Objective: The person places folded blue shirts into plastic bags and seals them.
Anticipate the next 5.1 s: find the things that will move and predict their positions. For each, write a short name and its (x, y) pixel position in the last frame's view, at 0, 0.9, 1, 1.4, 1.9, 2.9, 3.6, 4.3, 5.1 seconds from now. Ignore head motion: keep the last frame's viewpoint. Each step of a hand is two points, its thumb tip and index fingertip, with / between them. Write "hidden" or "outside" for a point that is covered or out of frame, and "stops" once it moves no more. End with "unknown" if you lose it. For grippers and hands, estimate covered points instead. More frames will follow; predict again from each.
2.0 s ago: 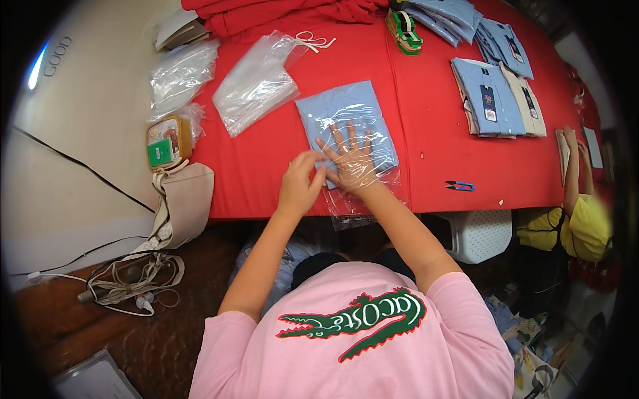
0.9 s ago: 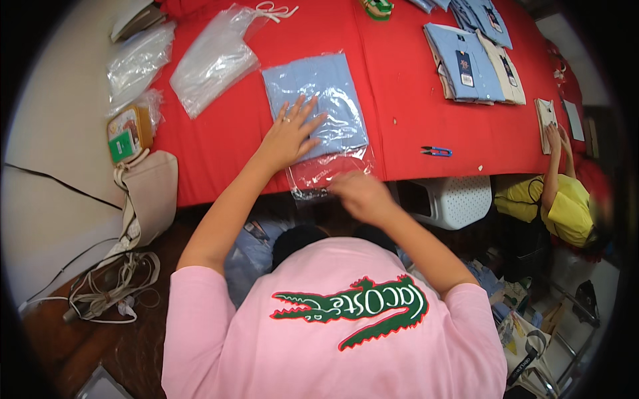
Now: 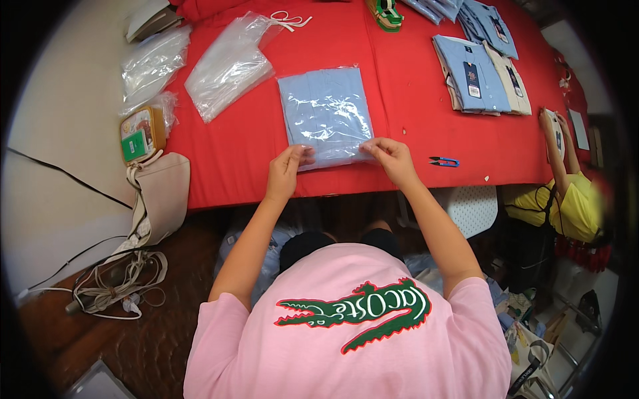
folded blue shirt in clear plastic bag: (326, 117) (323, 113) (323, 113) (322, 111) (324, 107) (370, 133) (371, 129) (370, 128) (358, 120)
folded blue shirt in clear plastic bag: (439, 5) (439, 5) (439, 5) (439, 5) (439, 5) (439, 5) (439, 5) (439, 5) outside
left hand: (298, 147)/(309, 149) (295, 125)/(298, 136) (295, 126)/(290, 131) (333, 127)/(337, 104) (333, 114)/(332, 93) (295, 76)/(334, 86) (361, 120)/(354, 97) (332, 129)/(316, 122) (339, 124)/(332, 117)
right hand: (371, 144)/(364, 147) (361, 114)/(371, 121) (367, 114)/(378, 116) (336, 139)/(339, 110) (331, 153)/(340, 108) (399, 76)/(402, 65) (377, 128)/(380, 100) (405, 115)/(405, 98) outside/(433, 0)

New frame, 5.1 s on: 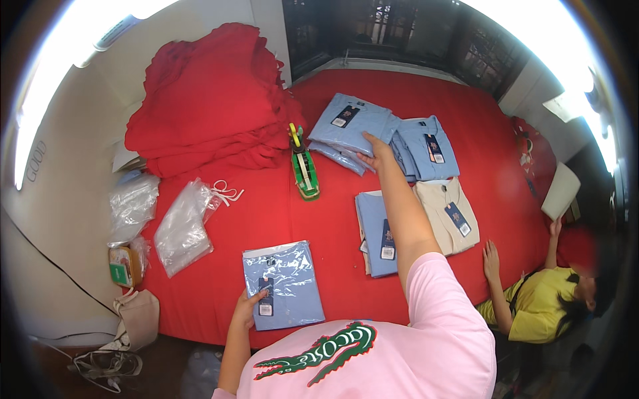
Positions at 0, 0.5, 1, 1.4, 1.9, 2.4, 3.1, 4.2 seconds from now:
folded blue shirt in clear plastic bag: (284, 285) (297, 281) hidden hidden hidden hidden hidden hidden
folded blue shirt in clear plastic bag: (350, 124) (330, 192) (293, 278) (296, 277) (296, 277) (297, 276) (297, 310) (330, 255)
folded blue shirt in clear plastic bag: hidden (355, 130) (355, 130) (354, 127) (340, 123) (350, 135) (326, 243) (296, 278)
small stack of bagged blue shirts: hidden hidden hidden hidden hidden (317, 123) (317, 123) (355, 134)
left hand: (264, 292)/(263, 282) (258, 273)/(274, 271) (281, 284)/(276, 273) (281, 288)/(275, 276) (282, 288)/(275, 276) (283, 286)/(276, 275) (255, 268)/(274, 269) (279, 282)/(278, 277)
right hand: (363, 133)/(366, 136) (359, 220)/(357, 206) (373, 160)/(382, 162) (372, 132)/(367, 136) (349, 131)/(346, 132) (362, 152)/(359, 147) (347, 257)/(343, 244) (364, 142)/(361, 139)

